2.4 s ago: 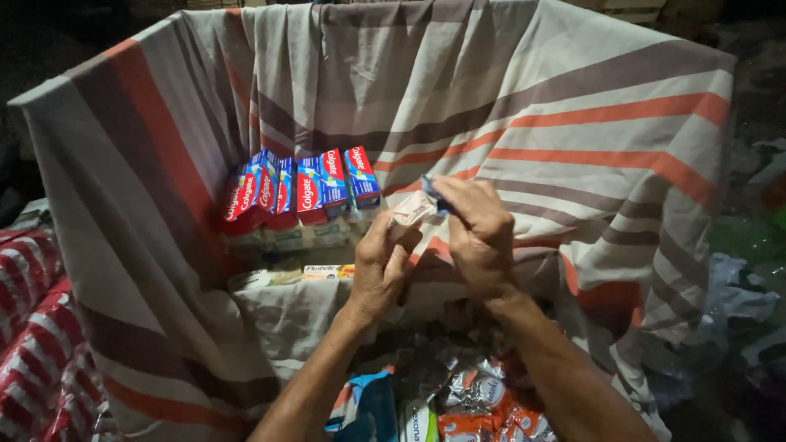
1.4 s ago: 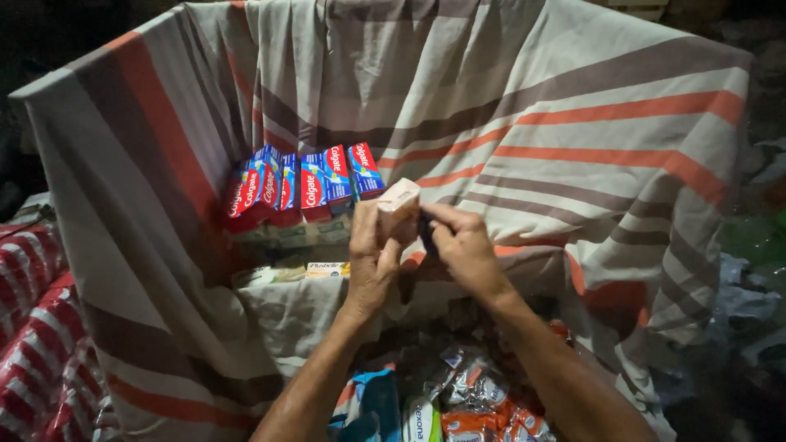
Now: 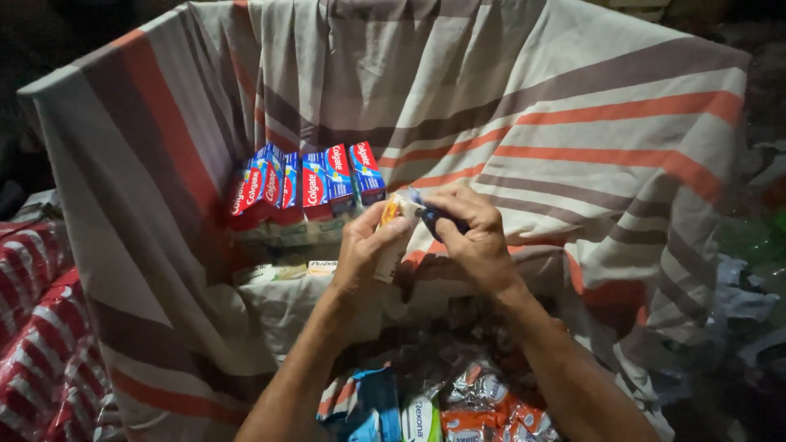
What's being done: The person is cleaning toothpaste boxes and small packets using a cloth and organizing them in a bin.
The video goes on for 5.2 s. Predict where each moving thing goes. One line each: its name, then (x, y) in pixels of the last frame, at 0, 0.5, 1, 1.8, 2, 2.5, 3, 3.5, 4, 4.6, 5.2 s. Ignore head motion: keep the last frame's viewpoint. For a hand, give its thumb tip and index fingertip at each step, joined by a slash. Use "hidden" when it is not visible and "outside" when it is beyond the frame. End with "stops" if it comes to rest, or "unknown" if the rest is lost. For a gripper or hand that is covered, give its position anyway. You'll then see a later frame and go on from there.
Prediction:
white and orange soap bar pack: (393, 231) (375, 225) (330, 214) (279, 266) (280, 265) (267, 268) stops
small dark blue cloth: (432, 216) (408, 259) (415, 251) (416, 256) (416, 255) (417, 255) (415, 253) (416, 252) (423, 202) (388, 201) (375, 209)
blue and white Rexona soap packet: (365, 428) (365, 428) (365, 428) (365, 428) (365, 428) (365, 428) outside (337, 281) (386, 226) (380, 228) (380, 240)
left hand: (409, 223)/(407, 204) (368, 203)/(387, 195) (353, 225)/(329, 184) (292, 255)/(284, 266) (292, 258)/(282, 265) outside/(340, 428) outside/(364, 437) (330, 272)/(354, 281) (366, 191)/(392, 208) (358, 189)/(386, 213) (366, 210)/(394, 216)
right hand: (433, 217)/(416, 199) (396, 262)/(390, 255) (411, 251)/(400, 240) (417, 251)/(406, 244) (417, 251)/(406, 244) (420, 251)/(408, 244) (417, 252)/(406, 243) (420, 249)/(409, 242) (429, 200)/(419, 186) (409, 209)/(381, 186) (393, 220)/(366, 202)

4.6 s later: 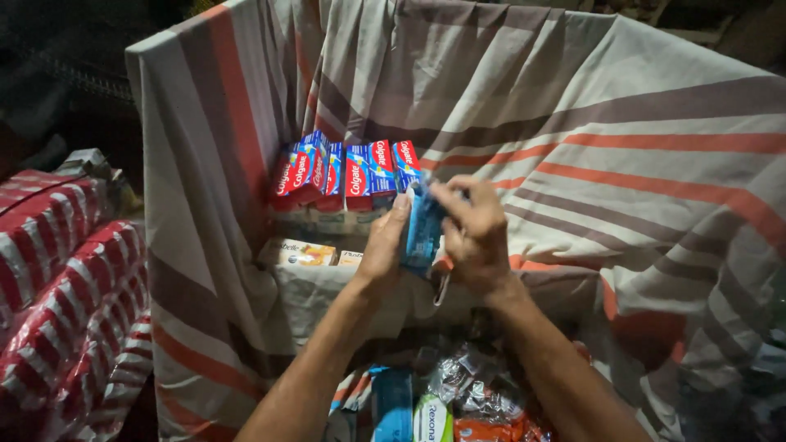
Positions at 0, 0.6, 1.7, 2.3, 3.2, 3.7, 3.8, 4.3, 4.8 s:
small dark blue cloth: (436, 203) (424, 209) (454, 232) (448, 226) (421, 269) (422, 252) (428, 260) (452, 256) (486, 228)
left hand: (410, 187)/(434, 214) (412, 209)/(437, 218) (387, 190)/(426, 206) (396, 191)/(427, 217) (404, 201)/(428, 191) (420, 208)/(403, 185) (431, 214)/(420, 196) (409, 205)/(406, 202) (443, 225)/(432, 209)
right hand: (455, 214)/(432, 187) (440, 222)/(418, 201) (454, 236)/(447, 226) (444, 225)/(434, 212) (418, 278)/(407, 280) (430, 269)/(413, 264) (430, 273)/(415, 272) (427, 260)/(436, 235) (476, 232)/(476, 216)

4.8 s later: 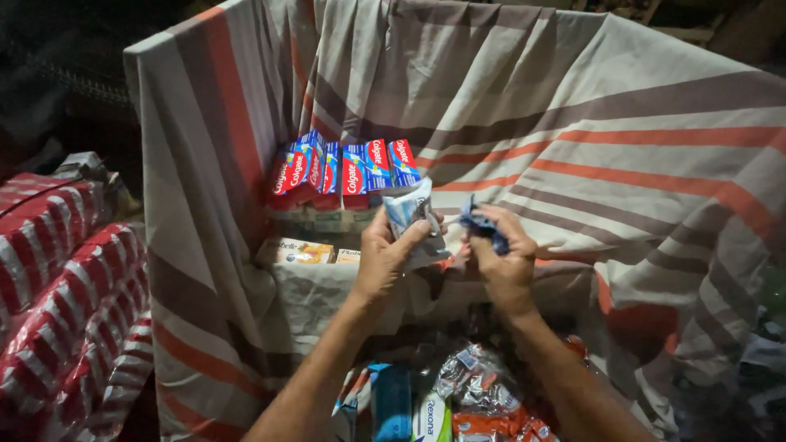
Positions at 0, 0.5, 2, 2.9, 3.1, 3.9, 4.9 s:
small dark blue cloth: (481, 226) (443, 204) (413, 257) (446, 215) (437, 218) (445, 216) (431, 224)
left hand: (438, 223)/(428, 208) (439, 234)/(432, 213) (380, 182)/(432, 206) (392, 199)/(423, 202) (389, 200)/(419, 201) (404, 213)/(427, 220) (395, 199)/(423, 218)
right hand: (471, 230)/(471, 214) (452, 214)/(434, 201) (408, 272)/(397, 274) (445, 218)/(430, 203) (434, 222)/(419, 207) (441, 211)/(425, 199) (439, 224)/(421, 223)

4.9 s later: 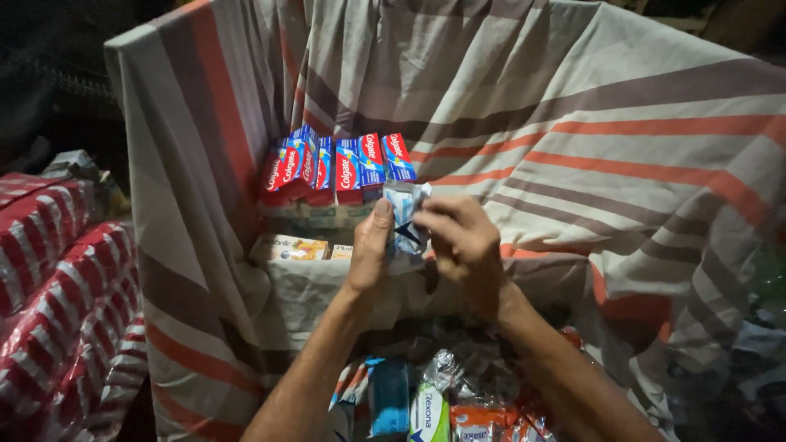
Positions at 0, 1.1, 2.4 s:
small dark blue cloth: (422, 221) (409, 224) (423, 246)
blue and white Rexona soap packet: (407, 220) (404, 233) (421, 227)
left hand: (387, 197)/(416, 215) (408, 204)/(407, 186) (405, 213)/(403, 186)
right hand: (431, 221)/(412, 220) (410, 253)/(397, 248) (424, 279)/(409, 273)

